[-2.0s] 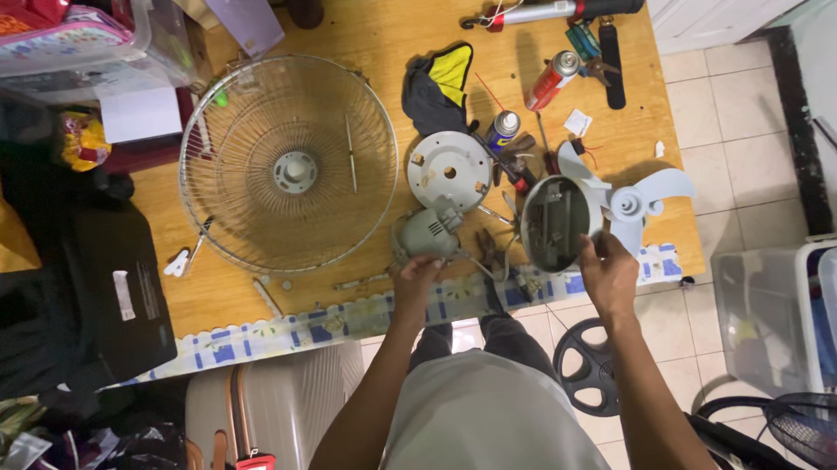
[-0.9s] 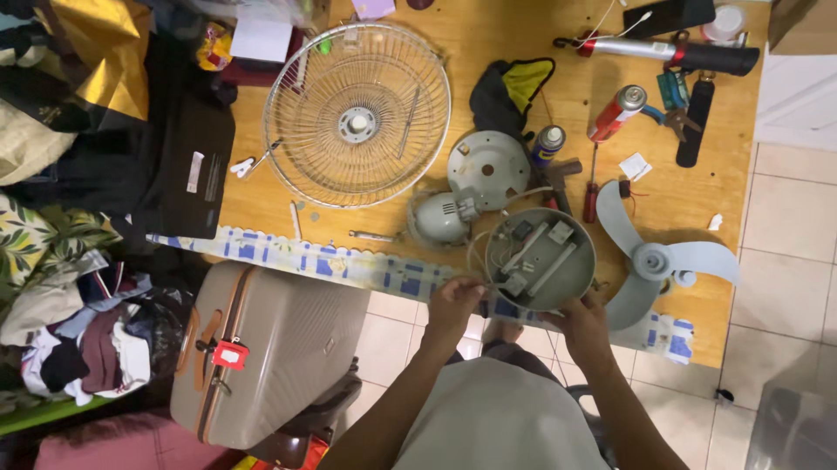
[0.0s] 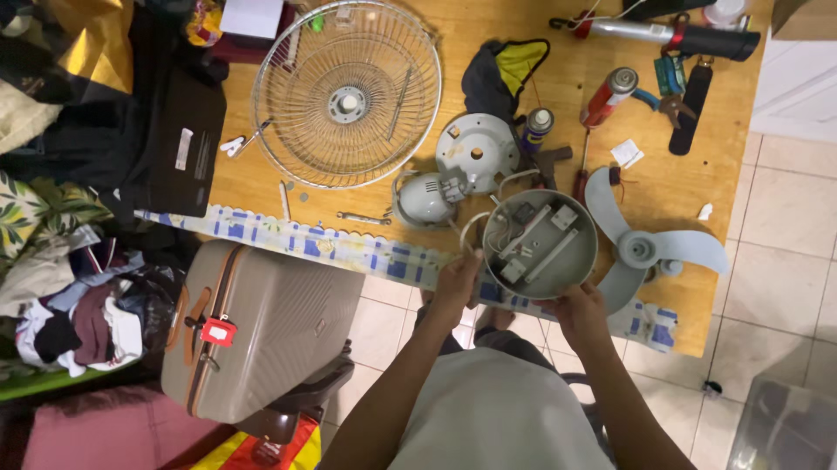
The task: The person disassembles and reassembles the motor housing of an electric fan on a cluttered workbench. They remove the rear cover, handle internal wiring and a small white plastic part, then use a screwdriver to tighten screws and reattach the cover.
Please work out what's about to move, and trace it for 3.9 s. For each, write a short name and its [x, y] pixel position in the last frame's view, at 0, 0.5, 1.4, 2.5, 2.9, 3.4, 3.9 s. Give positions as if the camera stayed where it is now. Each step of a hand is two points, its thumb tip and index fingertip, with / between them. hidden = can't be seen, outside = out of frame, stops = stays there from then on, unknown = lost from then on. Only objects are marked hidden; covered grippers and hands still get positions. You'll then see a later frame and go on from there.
round gray fan housing with wiring: [540, 244] [524, 224] [484, 199] [486, 222] [478, 237] [470, 247] [475, 260]
dark-handled pliers: [532, 282] [532, 282] [532, 282] [532, 282] [532, 282] [529, 267] [702, 187]
left hand: [480, 256]/[479, 276] [471, 246]/[467, 254] [430, 221]/[426, 232] [439, 246]/[436, 256] [434, 259]/[432, 271] [424, 269]/[422, 282] [437, 279]/[436, 284]
right hand: [563, 283]/[554, 271] [554, 262]/[542, 249] [480, 249]/[484, 235] [677, 191]/[674, 192] [580, 228]/[589, 224] [516, 261]/[539, 239] [693, 195]/[722, 183]

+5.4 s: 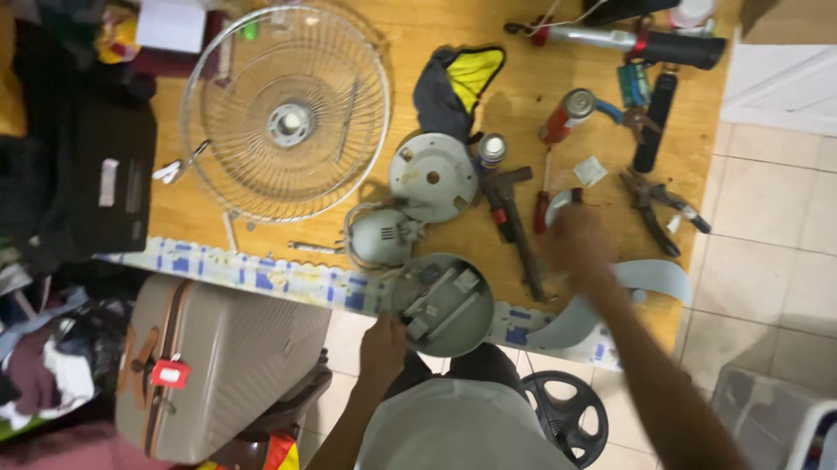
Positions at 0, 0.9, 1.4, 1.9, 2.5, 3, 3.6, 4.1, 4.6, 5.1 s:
round gray fan housing with wiring: [441, 304] [474, 281] [469, 289] [465, 294] [468, 290] [467, 286] [462, 282] [452, 276] [450, 295] [454, 298]
left hand: [402, 321]/[395, 321] [426, 296]/[421, 298] [417, 314]/[402, 302] [412, 294]/[397, 277] [420, 279]/[410, 291] [420, 279]/[413, 290] [418, 275]/[408, 288] [403, 271]/[392, 288] [412, 290]/[407, 296] [419, 292]/[421, 282]
right hand: [554, 238]/[557, 237] [508, 293]/[513, 284] [498, 306]/[496, 286] [499, 314]/[494, 296] [494, 309]/[505, 303] [471, 298]/[475, 292] [481, 324]/[493, 314] [527, 319]/[528, 324] [523, 298]/[527, 293] [446, 276]/[459, 258]

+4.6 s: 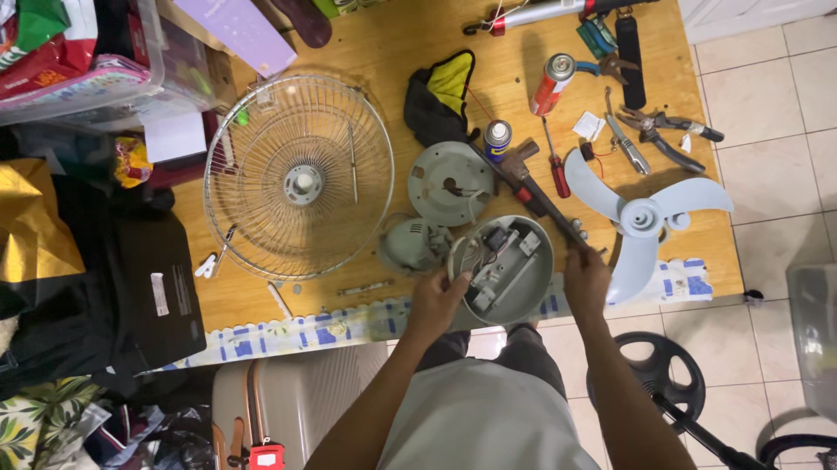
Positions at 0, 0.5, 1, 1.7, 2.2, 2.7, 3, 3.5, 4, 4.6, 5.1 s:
round gray fan housing with wiring: [504, 269] [508, 269] [508, 268] [503, 272] [505, 270] [514, 280] [507, 296] [504, 262] [509, 255] [533, 257] [514, 232]
left hand: [467, 277]/[464, 286] [474, 277]/[471, 269] [477, 275]/[475, 278] [476, 276]/[471, 286] [476, 274]/[473, 278] [492, 256]/[474, 272] [494, 267]/[470, 273] [476, 272]/[464, 273] [479, 303]/[471, 278] [506, 293]/[511, 268] [493, 273]/[488, 250]
right hand: [572, 251]/[575, 246] [493, 250]/[499, 229] [490, 243]/[496, 230] [497, 254]/[494, 241] [510, 243]/[511, 228] [552, 237]/[536, 242] [550, 237]/[525, 241] [559, 257]/[535, 256] [545, 233]/[530, 223] [557, 224]/[543, 218] [558, 233]/[548, 231]

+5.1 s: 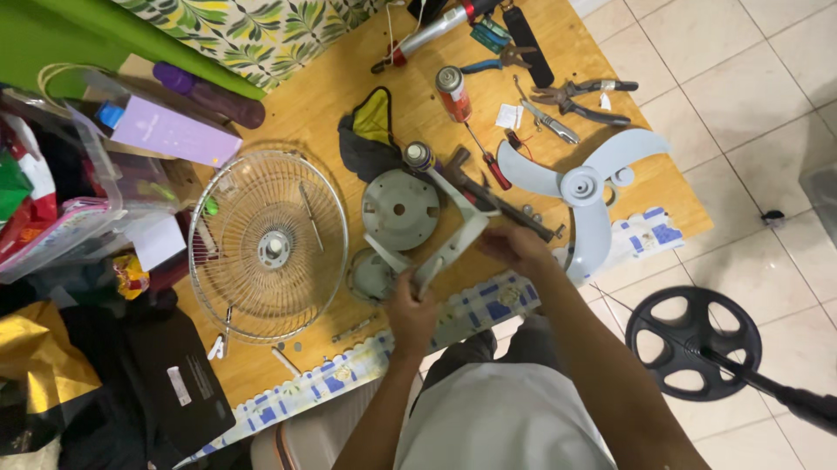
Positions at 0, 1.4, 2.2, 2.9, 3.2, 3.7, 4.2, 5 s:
round gray fan housing with wiring: [445, 242] [450, 275] [496, 320] [507, 325] [466, 311] [450, 284] [469, 298] [429, 318]
gray fan motor with vented cover: [374, 275] [362, 280] [388, 296] [380, 282] [370, 288] [348, 299] stops
small white plastic link: hidden hidden hidden hidden hidden hidden [373, 330] [399, 329]
left hand: [427, 288]/[416, 268] [337, 271]/[348, 268] [373, 304]/[372, 308] [359, 281]/[367, 290] [362, 286]/[367, 295] [342, 296]/[353, 307] [361, 298]/[370, 297] [388, 306]/[394, 289]
right hand: [493, 228]/[485, 228] [491, 294]/[486, 282] [544, 338]/[535, 324] [553, 359]/[543, 340] [495, 340]/[494, 325] [469, 311]/[464, 298] [484, 309]/[486, 305] [426, 365]/[431, 351]

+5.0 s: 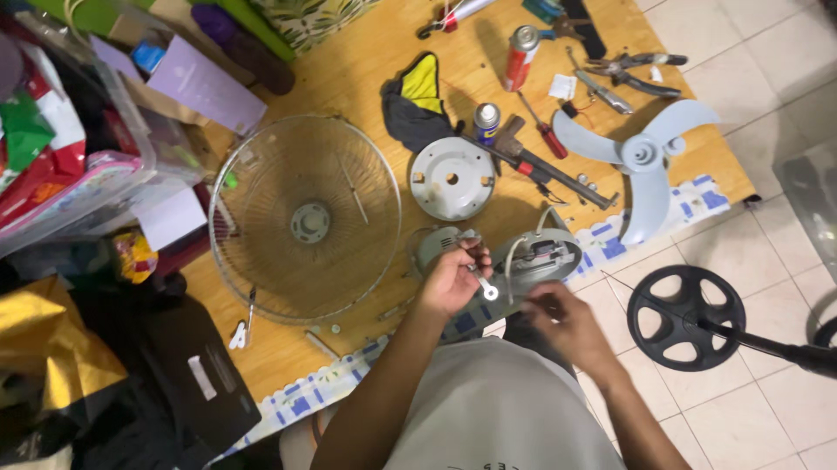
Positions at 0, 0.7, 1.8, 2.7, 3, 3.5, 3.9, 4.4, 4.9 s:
small white plastic link: [484, 283] [501, 267] [512, 264] [525, 261] [525, 264] [561, 257] [593, 234] [587, 228] [587, 230]
left hand: [471, 260]/[476, 243] [488, 262]/[496, 252] [501, 273]/[510, 259] [490, 264]/[500, 257] [509, 267]/[513, 262] [515, 253]/[528, 244] [508, 203]/[512, 194] [511, 208]/[516, 206] [527, 216]/[526, 205]
right hand: [529, 311]/[532, 297] [516, 284]/[509, 278] [517, 281]/[524, 266] [541, 269]/[532, 269] [540, 271]/[530, 269] [576, 264]/[566, 263] [603, 243]/[596, 239] stops

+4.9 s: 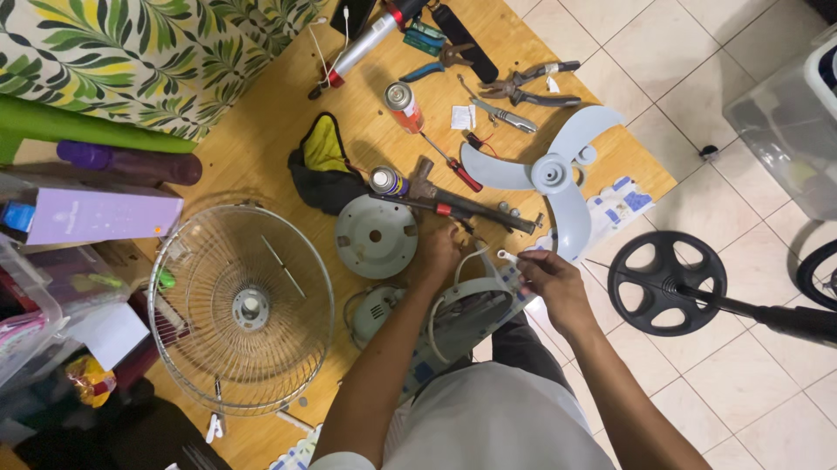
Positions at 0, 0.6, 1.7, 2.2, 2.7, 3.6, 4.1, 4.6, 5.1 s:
round gray fan housing with wiring: [471, 316] [471, 316] [471, 316] [471, 316] [475, 308] [479, 300] [468, 288] stops
gray fan motor with vented cover: [374, 313] [374, 313] [374, 313] [374, 313] [374, 313] [374, 313] [374, 313] [393, 318] [401, 310]
small white plastic link: [510, 257] [466, 279] [419, 350] [454, 353] [517, 282] [537, 269] [572, 271] [480, 291] [479, 293]
left hand: [461, 242]/[459, 231] [453, 285]/[455, 271] [411, 356]/[420, 351] [443, 354]/[443, 343] [455, 312]/[441, 290] [496, 359]/[498, 351] [505, 344]/[488, 319] [394, 347]/[362, 349] [373, 324]/[372, 326]
right hand: [525, 266]/[520, 259] [483, 289]/[477, 280] [494, 304]/[487, 290] [473, 350]/[465, 348] [525, 276]/[521, 274] [543, 274]/[536, 273] [587, 283]/[582, 285] [492, 299]/[489, 297] [486, 299]/[485, 300]

